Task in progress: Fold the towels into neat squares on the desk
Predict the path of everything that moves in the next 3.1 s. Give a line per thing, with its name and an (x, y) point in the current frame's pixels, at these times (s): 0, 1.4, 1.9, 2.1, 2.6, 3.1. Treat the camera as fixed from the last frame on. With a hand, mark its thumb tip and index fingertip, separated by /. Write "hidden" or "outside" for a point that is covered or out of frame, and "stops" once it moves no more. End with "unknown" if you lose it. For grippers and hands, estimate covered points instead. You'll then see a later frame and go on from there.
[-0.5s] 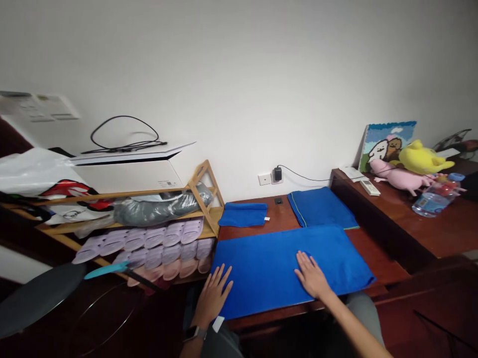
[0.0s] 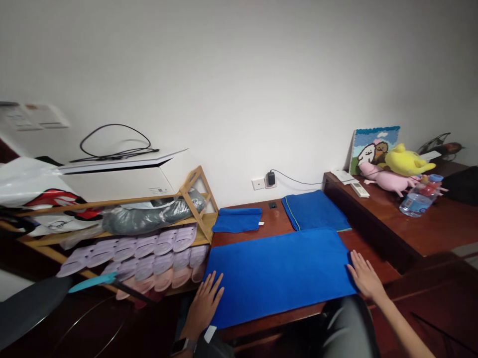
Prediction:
left hand: (221, 289)/(223, 273) (234, 274)/(236, 260) (224, 258)/(220, 248) (224, 258)/(221, 247) (222, 256)/(221, 246) (363, 297)/(361, 287)
right hand: (348, 265)/(349, 253) (319, 252)/(320, 241) (301, 242)/(300, 232) (327, 237)/(327, 228) (334, 227)/(331, 224) (335, 226)/(332, 226)

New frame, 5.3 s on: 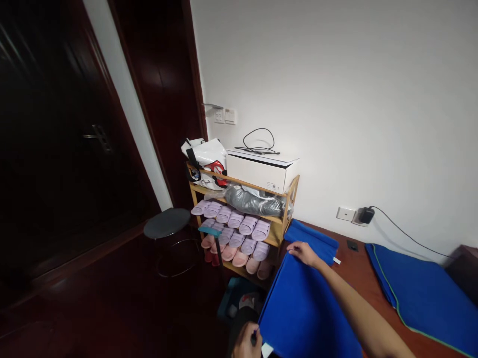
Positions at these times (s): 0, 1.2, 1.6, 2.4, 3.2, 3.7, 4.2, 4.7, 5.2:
blue towel with white tag: (308, 313) outside (414, 309) (429, 346) outside outside outside (352, 329) (352, 329)
right hand: (288, 250)/(286, 250) outside outside outside outside outside outside (370, 321)/(366, 304) (370, 333)/(372, 313)

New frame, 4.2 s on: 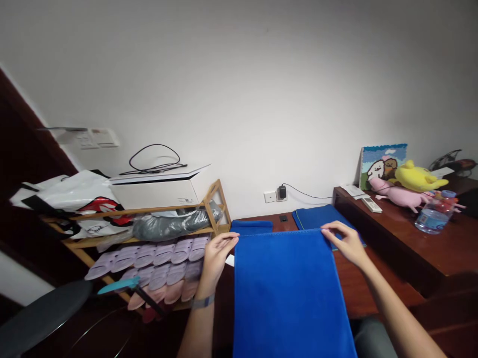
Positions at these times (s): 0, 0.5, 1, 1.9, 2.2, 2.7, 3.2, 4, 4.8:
blue towel with white tag: (288, 295) (285, 288) (285, 288) (279, 293) (283, 293) (278, 287) stops
left hand: (238, 237)/(237, 236) (271, 277)/(273, 266) (272, 289)/(273, 273) (281, 291)/(282, 280) (283, 289)/(280, 274) (281, 278)/(279, 265) (288, 276)/(287, 263) (255, 261)/(252, 250) (296, 255)/(294, 245)
right hand: (323, 229)/(321, 230) (296, 273)/(294, 262) (298, 281)/(299, 266) (300, 288)/(304, 274) (298, 271)/(296, 258) (301, 267)/(301, 256) (297, 257)/(298, 248) stops

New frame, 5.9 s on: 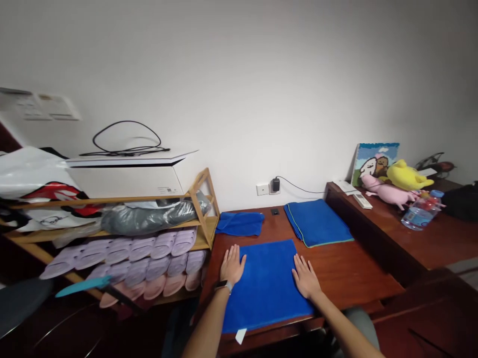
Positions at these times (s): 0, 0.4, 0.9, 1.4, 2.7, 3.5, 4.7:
left hand: (245, 255)/(239, 245) (302, 270)/(298, 255) (241, 281)/(233, 267) (242, 281)/(235, 266) (235, 302)/(229, 283) (249, 307)/(245, 287) (284, 260)/(282, 249)
right hand: (293, 269)/(294, 256) (294, 275)/(292, 258) (294, 270)/(294, 257) (297, 287)/(298, 271) (298, 304)/(298, 284) (299, 305)/(300, 284) (286, 255)/(286, 244)

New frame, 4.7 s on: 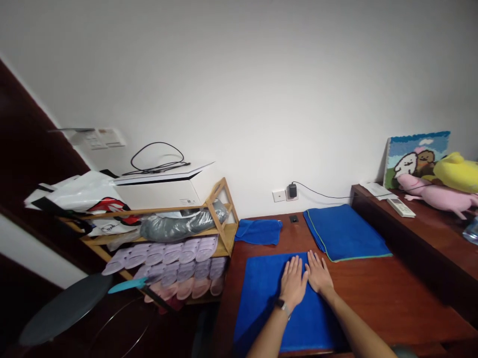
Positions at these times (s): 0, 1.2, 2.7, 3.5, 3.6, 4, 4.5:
left hand: (305, 275)/(302, 260) (262, 268)/(258, 255) (278, 285)/(274, 268) (260, 299)/(251, 283) (261, 299)/(252, 282) (269, 302)/(262, 282) (293, 326)/(285, 300)
right hand: (308, 267)/(307, 254) (309, 280)/(312, 265) (317, 298)/(316, 279) (318, 299)/(317, 281) (318, 303)/(318, 283) (322, 322)/(322, 298) (324, 325)/(322, 300)

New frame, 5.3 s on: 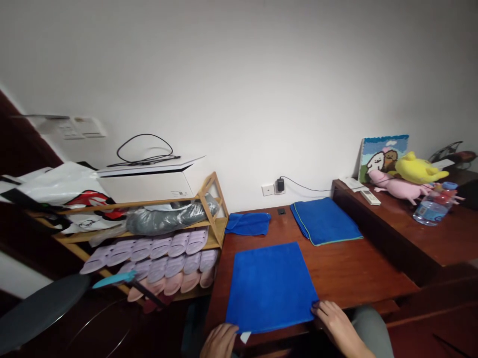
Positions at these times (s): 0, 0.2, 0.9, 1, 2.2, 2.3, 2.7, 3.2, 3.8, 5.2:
blue towel with white tag: (272, 285) (271, 284) (330, 301) (336, 290) (322, 220) stops
second blue towel with white tag: (248, 224) (248, 224) (248, 224) (248, 224) (248, 224) (248, 224) (248, 224) (240, 220) (281, 219) (296, 243)
left hand: (233, 333)/(241, 329) (227, 319)/(229, 311) (268, 267)/(270, 266) (278, 251)/(280, 251) (300, 245)/(303, 237) (286, 252)/(288, 246) (233, 265)/(235, 261) (232, 268)/(235, 261) (272, 245)/(264, 230) (249, 226)/(254, 220)
right hand: (319, 318)/(308, 312) (321, 305)/(314, 303) (396, 258)/(387, 256) (386, 241)/(380, 242) (354, 235)/(352, 229) (350, 244)/(347, 239) (278, 257)/(270, 254) (258, 217)/(253, 210) (264, 165)/(271, 123) (340, 181)/(331, 179)

